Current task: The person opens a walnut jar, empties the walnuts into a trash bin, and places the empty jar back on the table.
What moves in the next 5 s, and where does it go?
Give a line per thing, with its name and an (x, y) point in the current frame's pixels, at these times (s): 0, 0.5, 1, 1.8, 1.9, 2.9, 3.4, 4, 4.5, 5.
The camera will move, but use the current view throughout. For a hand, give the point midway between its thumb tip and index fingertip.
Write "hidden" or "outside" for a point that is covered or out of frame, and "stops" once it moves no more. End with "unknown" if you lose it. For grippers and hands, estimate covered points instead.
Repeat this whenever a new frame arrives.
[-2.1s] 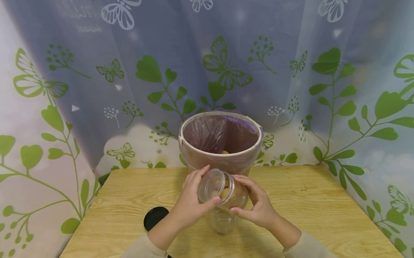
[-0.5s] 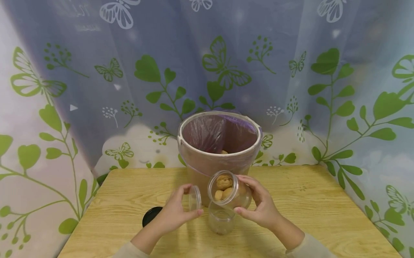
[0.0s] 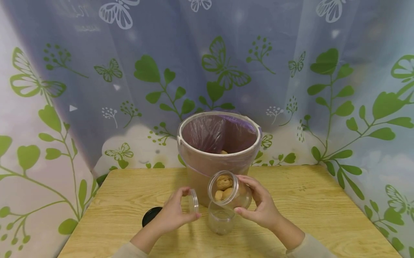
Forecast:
clear plastic lid: (193, 203) (192, 207) (192, 210) (192, 211) (192, 212) (189, 218) stops
left hand: (196, 196) (196, 201) (196, 204) (197, 206) (197, 206) (191, 211) (189, 214) stops

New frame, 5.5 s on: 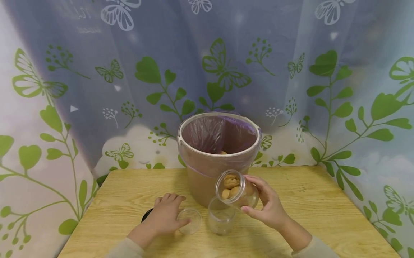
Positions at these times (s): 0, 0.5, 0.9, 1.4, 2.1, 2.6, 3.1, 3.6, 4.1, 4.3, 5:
clear plastic jar: (237, 190) (239, 189) (240, 190) (240, 190) (240, 189) (241, 189) (243, 188) (247, 183) (256, 173) (258, 167) (269, 151)
walnuts: (232, 187) (233, 187) (234, 187) (234, 186) (234, 186) (235, 186) (236, 185) (242, 180) (250, 168) (254, 162) (263, 147)
left hand: (190, 205) (192, 193) (195, 179) (194, 159) (196, 141) stops
right hand: (243, 189) (244, 188) (245, 189) (245, 188) (245, 188) (246, 187) (248, 187) (253, 182) (261, 172) (264, 167) (272, 152)

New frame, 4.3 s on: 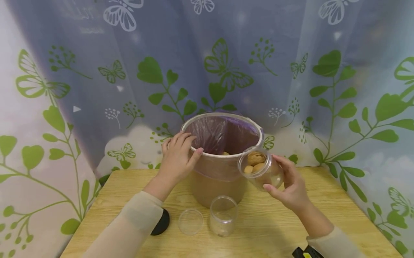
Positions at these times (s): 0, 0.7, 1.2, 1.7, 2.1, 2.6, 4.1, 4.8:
clear plastic jar: (261, 168) (271, 152) (275, 139) (277, 134) (276, 132) (273, 130) (270, 126) (269, 128)
walnuts: (256, 163) (266, 148) (270, 138) (273, 133) (272, 132) (270, 131) (267, 130) (264, 132)
right hand: (266, 168) (274, 153) (277, 140) (277, 134) (276, 132) (272, 131) (267, 129) (264, 132)

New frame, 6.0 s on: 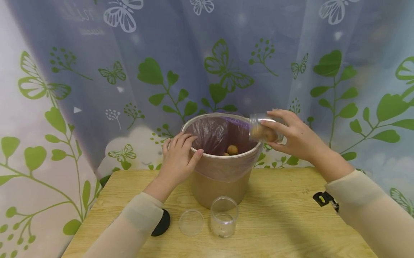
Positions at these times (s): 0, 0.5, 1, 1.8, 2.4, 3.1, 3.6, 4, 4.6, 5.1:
clear plastic jar: (267, 129) (266, 128) (263, 128) (261, 126) (258, 128) (258, 128) (263, 126) (268, 126) (274, 130) (280, 135)
right hand: (262, 133) (260, 132) (260, 131) (259, 132) (258, 131) (258, 132) (261, 131) (264, 133) (268, 137) (272, 140)

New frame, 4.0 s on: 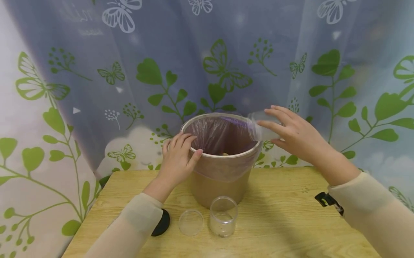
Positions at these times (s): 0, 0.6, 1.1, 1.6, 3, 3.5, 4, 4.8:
clear plastic jar: (267, 126) (273, 130) (279, 134) (281, 140) (284, 156) (281, 163) (280, 171) (275, 181)
right hand: (263, 132) (267, 136) (270, 139) (274, 143) (286, 159) (284, 164) (283, 170) (278, 179)

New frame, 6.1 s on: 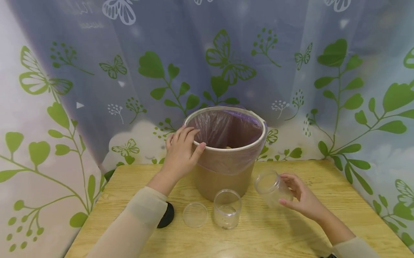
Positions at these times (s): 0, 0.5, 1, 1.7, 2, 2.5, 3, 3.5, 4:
clear plastic jar: (274, 190) (270, 196) (267, 202) (267, 205) (267, 206) stops
right hand: (276, 183) (271, 189) (267, 194) (267, 198) (269, 199) (267, 200) stops

